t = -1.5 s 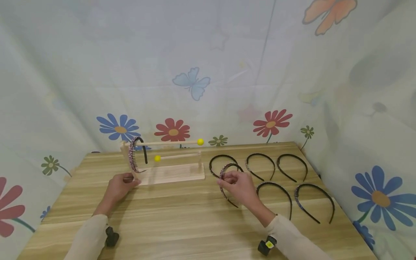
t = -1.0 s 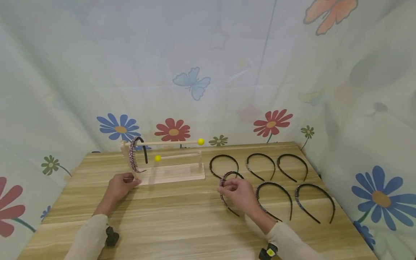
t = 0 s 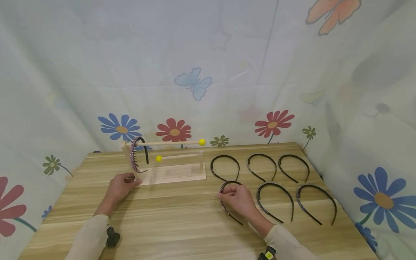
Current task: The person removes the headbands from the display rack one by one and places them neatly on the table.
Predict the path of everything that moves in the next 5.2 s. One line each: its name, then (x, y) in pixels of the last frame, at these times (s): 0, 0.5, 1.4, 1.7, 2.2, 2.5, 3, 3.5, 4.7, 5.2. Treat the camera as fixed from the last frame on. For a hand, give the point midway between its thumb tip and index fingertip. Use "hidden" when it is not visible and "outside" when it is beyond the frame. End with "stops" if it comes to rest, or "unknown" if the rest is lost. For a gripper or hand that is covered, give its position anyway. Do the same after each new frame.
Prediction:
black headband with purple beads: (138, 154) (138, 154) (138, 154) (138, 154) (138, 154) (138, 154) (138, 154) (138, 154) (142, 152) (152, 147)
right hand: (216, 193) (214, 193) (214, 191) (206, 178) (182, 164) (167, 161) (147, 160) (135, 164) (136, 162) (147, 157)

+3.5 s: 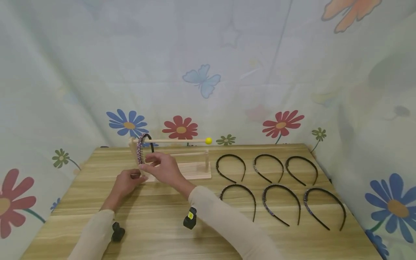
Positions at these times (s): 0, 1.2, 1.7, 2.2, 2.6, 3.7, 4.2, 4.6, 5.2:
black headband with purple beads: (144, 151) (148, 149) (158, 144) (166, 142) (171, 139) (193, 130) (207, 130) (214, 133) (219, 148)
right hand: (141, 161) (143, 159) (153, 154) (162, 152) (166, 148) (189, 139) (202, 137) (207, 139) (208, 148)

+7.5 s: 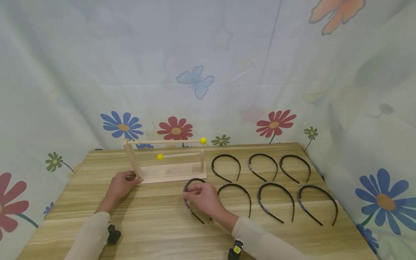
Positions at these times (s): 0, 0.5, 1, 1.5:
right hand: (181, 192) (177, 193) (175, 196) (175, 200)

